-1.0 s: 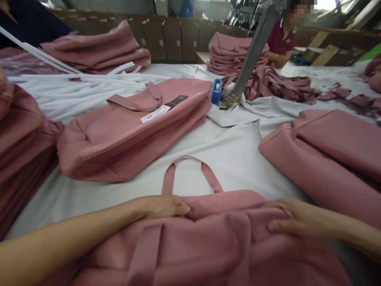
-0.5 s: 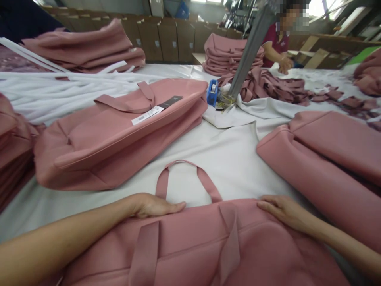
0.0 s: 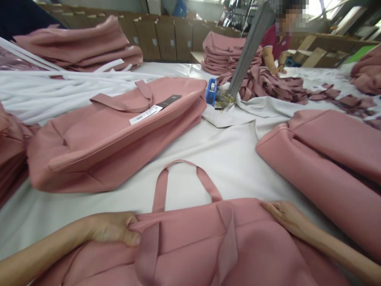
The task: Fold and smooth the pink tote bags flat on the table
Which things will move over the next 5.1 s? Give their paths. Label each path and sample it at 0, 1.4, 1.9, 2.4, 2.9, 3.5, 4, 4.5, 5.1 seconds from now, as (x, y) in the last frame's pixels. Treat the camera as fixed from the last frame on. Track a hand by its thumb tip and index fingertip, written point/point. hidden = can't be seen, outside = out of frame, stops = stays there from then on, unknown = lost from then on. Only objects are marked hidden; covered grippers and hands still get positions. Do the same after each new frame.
pink tote bag: (190, 254) (183, 245) (186, 248) (186, 252) (185, 251) (184, 240) (184, 244) (184, 247) (186, 255)
right hand: (260, 200)/(273, 219) (249, 204)/(251, 204) (251, 199)/(254, 209) (249, 193)/(250, 186) (211, 211)/(199, 198) (195, 171)/(189, 163) unknown

